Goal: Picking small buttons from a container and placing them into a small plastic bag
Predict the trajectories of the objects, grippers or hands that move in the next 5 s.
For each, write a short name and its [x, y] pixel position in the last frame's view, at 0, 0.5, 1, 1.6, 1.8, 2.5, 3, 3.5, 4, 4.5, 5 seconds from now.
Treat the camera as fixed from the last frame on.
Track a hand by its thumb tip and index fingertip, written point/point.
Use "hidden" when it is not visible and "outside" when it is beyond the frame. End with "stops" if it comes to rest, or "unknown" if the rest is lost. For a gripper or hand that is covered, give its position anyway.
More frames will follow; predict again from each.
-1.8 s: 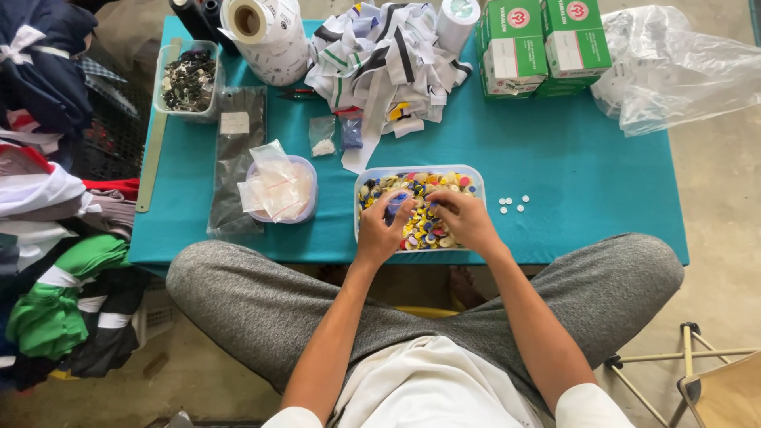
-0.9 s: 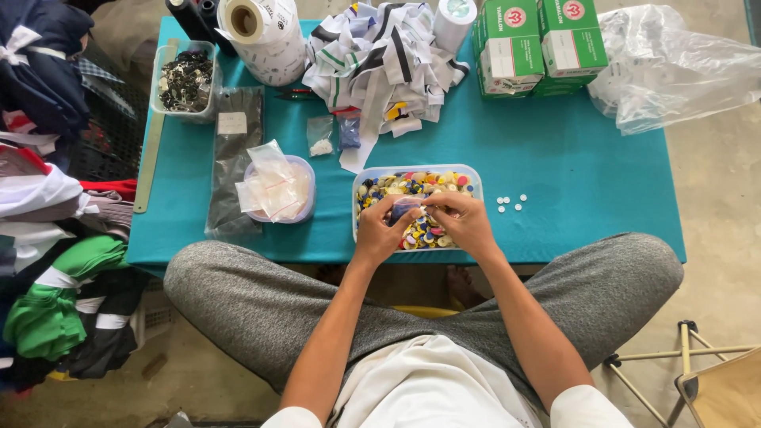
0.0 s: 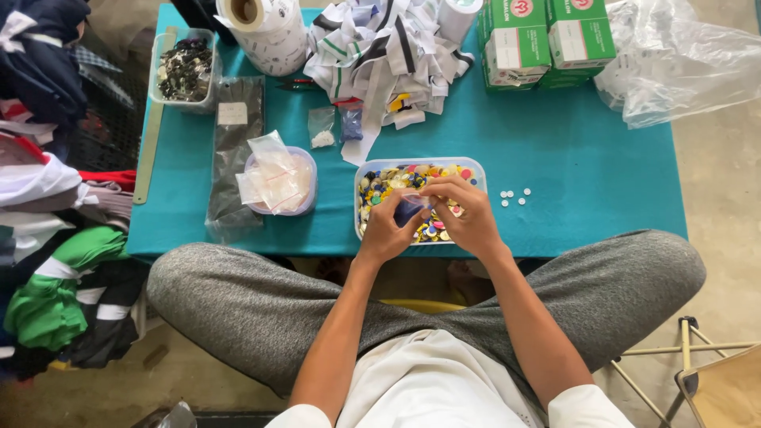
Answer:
small clear plastic bag of blue buttons: [409, 208] [402, 196] [392, 192] [404, 197] [402, 196] [411, 203] [398, 195] [400, 195] [397, 197] [411, 206] [415, 211]
left hand: [434, 211]/[421, 198] [416, 192]/[413, 188] [413, 197]/[392, 180] [423, 203]/[410, 195] [417, 201]/[407, 197] [430, 213]/[420, 201] [412, 195]/[406, 187] [411, 192]/[407, 192] [410, 194]/[405, 178] [431, 206]/[422, 197] [435, 210]/[425, 203]
right hand: [427, 195]/[418, 193] [437, 196]/[429, 188] [424, 212]/[415, 197] [443, 197]/[435, 188] [437, 191]/[435, 182] [437, 190]/[427, 181] [427, 214]/[422, 196] [428, 208]/[426, 199] [435, 201]/[430, 194] [436, 198]/[437, 185] [422, 211]/[421, 197]

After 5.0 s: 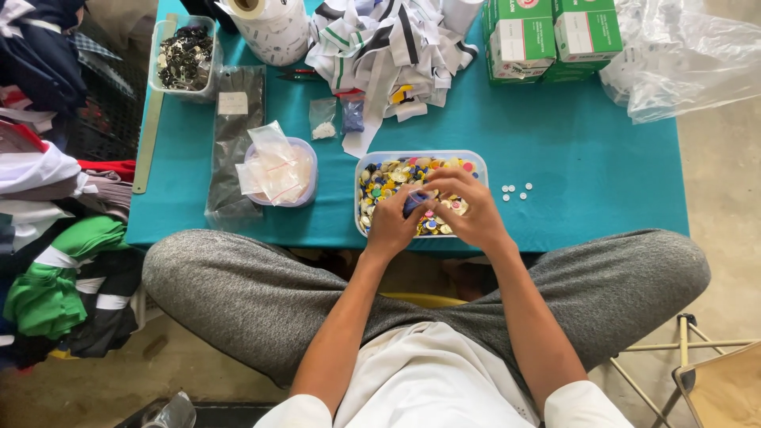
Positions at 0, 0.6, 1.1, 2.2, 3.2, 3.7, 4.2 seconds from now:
small clear plastic bag of blue buttons: [416, 202] [415, 199] [415, 199] [390, 190] [403, 199] [416, 208] [413, 198]
left hand: [437, 202]/[427, 195] [434, 206]/[429, 196] [436, 204]/[429, 188] [407, 185]/[397, 181] [425, 194]/[412, 195] [441, 208]/[432, 201] [434, 204]/[419, 189]
right hand: [424, 202]/[423, 187] [426, 196]/[422, 189] [427, 194]/[425, 187] [443, 189]/[430, 172] [434, 182]/[433, 177] [421, 198]/[424, 192] [422, 208]/[428, 203]

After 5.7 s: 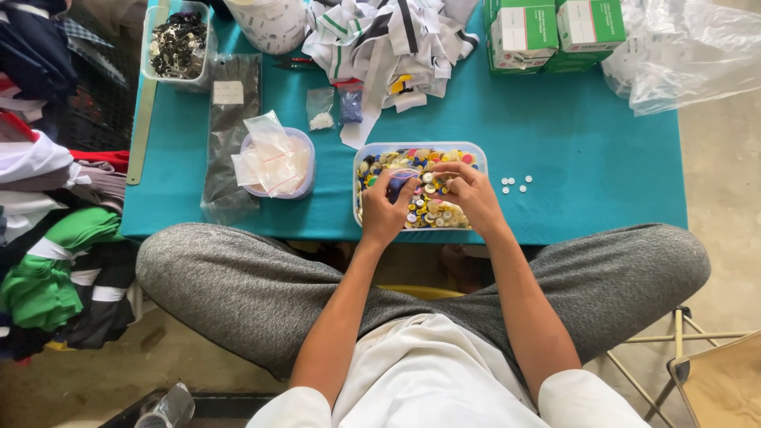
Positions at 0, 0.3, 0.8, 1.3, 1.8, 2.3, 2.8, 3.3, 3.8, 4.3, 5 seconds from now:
small clear plastic bag of blue buttons: [400, 183] [401, 183] [401, 183] [403, 183] [402, 182] [402, 184] [412, 192] [411, 182] [402, 182] [402, 183] [415, 194]
left hand: [417, 176]/[409, 181] [418, 176]/[408, 183] [419, 177]/[408, 185] [419, 178]/[410, 186] [418, 177]/[410, 184] [417, 178]/[411, 181] [434, 188]/[423, 189] [429, 189]/[413, 174] [421, 184]/[402, 184] [421, 183]/[403, 185] [441, 196]/[427, 184]
right hand: [448, 181]/[434, 163] [446, 192]/[430, 167] [434, 192]/[426, 171] [432, 185]/[431, 171] [446, 170]/[434, 167] [434, 183]/[434, 169] [432, 179]/[440, 161] [447, 171]/[444, 160] [442, 191]/[440, 184] [435, 192]/[438, 189] [428, 181]/[428, 177]

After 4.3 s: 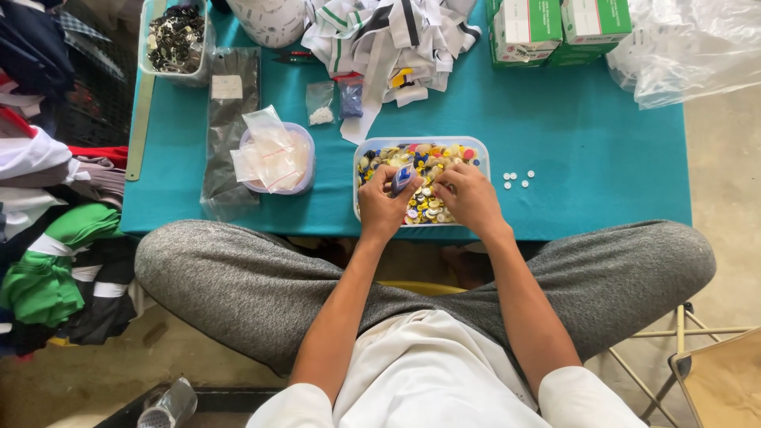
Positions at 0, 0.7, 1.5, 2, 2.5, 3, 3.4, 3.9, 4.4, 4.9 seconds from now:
small clear plastic bag of blue buttons: [402, 178] [415, 189] [416, 183] [416, 187] [413, 175] [403, 174] [399, 172] [390, 174] [387, 175] [405, 178]
left hand: [421, 179]/[403, 181] [441, 191]/[427, 180] [432, 188]/[429, 176] [438, 193]/[432, 172] [434, 189]/[414, 175] [421, 181]/[408, 173] [418, 176]/[410, 169] [400, 167]/[403, 170] [393, 167]/[397, 175] [416, 173]/[412, 182]
right hand: [435, 188]/[439, 185] [429, 176]/[429, 172] [430, 183]/[424, 175] [431, 182]/[424, 178] [445, 166]/[442, 147] [427, 193]/[420, 184] [445, 179]/[439, 168] [446, 176]/[436, 169] [417, 193]/[414, 183] [427, 192]/[428, 187]

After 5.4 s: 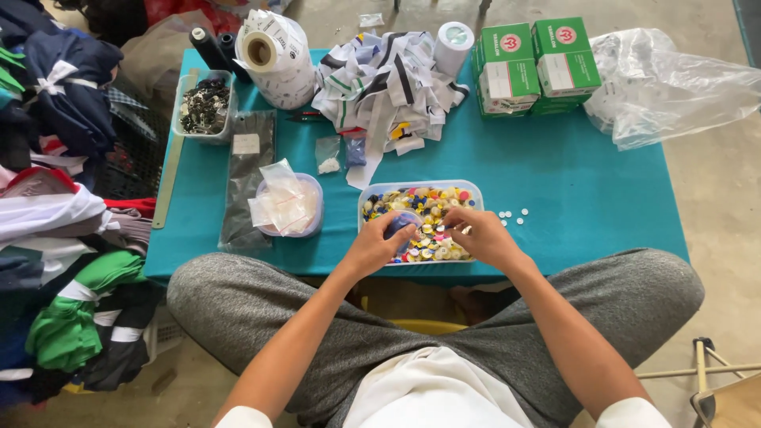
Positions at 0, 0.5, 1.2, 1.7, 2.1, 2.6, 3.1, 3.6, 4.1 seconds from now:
small clear plastic bag of blue buttons: [403, 226] [408, 225] [418, 229] [397, 211] [394, 215] [397, 220] [400, 217] stops
left hand: [422, 228]/[412, 234] [424, 223]/[415, 229] [442, 234]/[426, 231] [412, 208]/[411, 201] [407, 207]/[406, 201] [406, 207]/[411, 211] [415, 213]/[409, 204] [419, 213]/[412, 210] [418, 216]/[414, 210]
right hand: [449, 234]/[444, 223] [445, 220]/[440, 209] [441, 214]/[437, 204] [438, 212]/[426, 196] [434, 223]/[425, 217] [434, 231]/[435, 226] [442, 216]/[436, 210] [434, 223]/[428, 218] [437, 227]/[435, 222]

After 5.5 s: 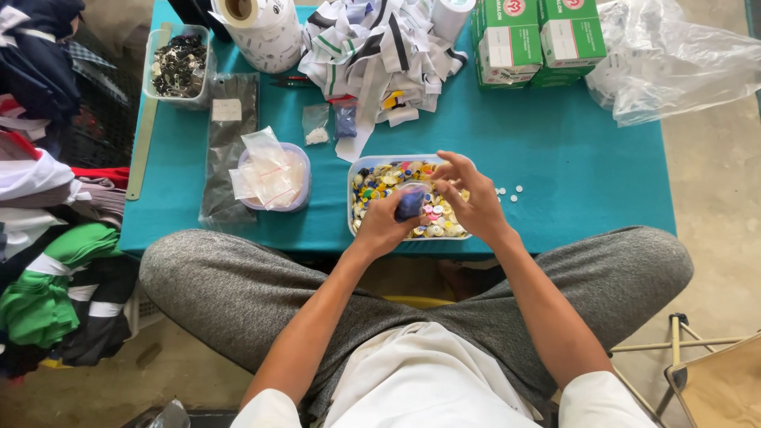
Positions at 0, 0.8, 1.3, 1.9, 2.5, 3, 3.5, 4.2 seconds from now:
small clear plastic bag of blue buttons: [409, 203] [405, 199] [405, 199] [403, 191] [398, 190] [403, 192] [403, 199] [411, 205]
left hand: [434, 221]/[420, 196] [426, 208]/[418, 197] [421, 205]/[411, 204] [418, 199]/[405, 174] [419, 197]/[402, 181] [419, 197]/[407, 191] [426, 202]/[411, 192] [427, 210]/[417, 202]
right hand: [436, 183]/[437, 153] [429, 208]/[426, 203] [429, 194]/[425, 188] [433, 190]/[430, 184] [440, 189]/[431, 176] [427, 202]/[428, 198] [429, 197]/[430, 191] [422, 193]/[420, 187]

